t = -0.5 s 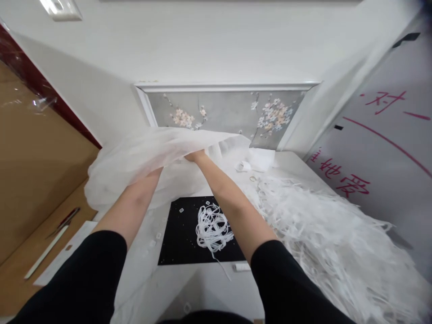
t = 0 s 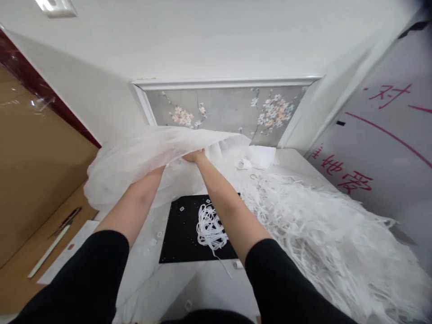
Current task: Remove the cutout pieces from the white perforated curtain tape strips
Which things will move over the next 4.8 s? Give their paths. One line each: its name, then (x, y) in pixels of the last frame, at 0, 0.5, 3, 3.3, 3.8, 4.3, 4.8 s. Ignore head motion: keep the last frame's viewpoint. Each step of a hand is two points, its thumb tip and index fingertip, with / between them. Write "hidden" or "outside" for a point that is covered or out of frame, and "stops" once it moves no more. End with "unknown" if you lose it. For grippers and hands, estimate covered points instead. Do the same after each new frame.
large translucent white plastic bag: (162, 162) (155, 174) stops
white pen-shaped picking tool: (240, 265) (240, 265) hidden (237, 209) (247, 205) (257, 202) (242, 211)
white perforated curtain tape strip: hidden hidden hidden hidden (253, 156) (235, 210) (195, 238)
right hand: (178, 152)/(187, 146) (192, 201)/(198, 177) (261, 226)/(257, 218) (247, 183)/(230, 188) (237, 187)/(228, 190) (256, 190)/(237, 187) (232, 202)/(231, 191)

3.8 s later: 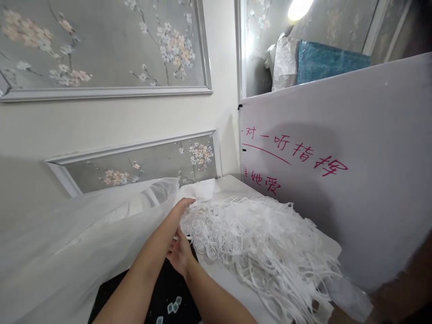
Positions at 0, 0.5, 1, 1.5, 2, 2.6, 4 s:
white pen-shaped picking tool: (183, 244) (193, 235) (173, 253) (157, 274) (161, 271) (168, 263) (140, 280)
white perforated curtain tape strip: (188, 193) (161, 254) outside outside outside outside outside
left hand: (196, 191)/(195, 195) (159, 254)/(159, 231) outside/(128, 275) (124, 319)/(135, 286) (113, 318)/(119, 286) (126, 311)/(118, 308) (116, 306)/(125, 276)
right hand: (174, 228)/(169, 237) (188, 223)/(175, 229) (161, 246)/(164, 236) (135, 278)/(138, 273) (139, 276)/(141, 272) (147, 265)/(150, 262) (123, 299)/(122, 298)

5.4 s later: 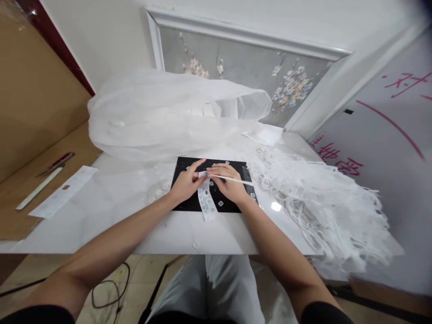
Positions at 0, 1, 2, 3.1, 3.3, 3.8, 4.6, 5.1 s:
white pen-shaped picking tool: (231, 179) (234, 181) (233, 187) (235, 199) (233, 189) (245, 183) (234, 175) (232, 177)
white perforated curtain tape strip: (206, 196) (203, 194) (199, 195) (197, 195) (197, 194) (199, 190) (199, 174) (202, 171)
right hand: (211, 176)/(205, 174) (215, 175)/(210, 173) (213, 177)/(207, 176) (213, 179)/(206, 176) (217, 176)/(210, 172) (220, 171)/(217, 168) (211, 174)/(209, 173) (210, 175)/(207, 174)

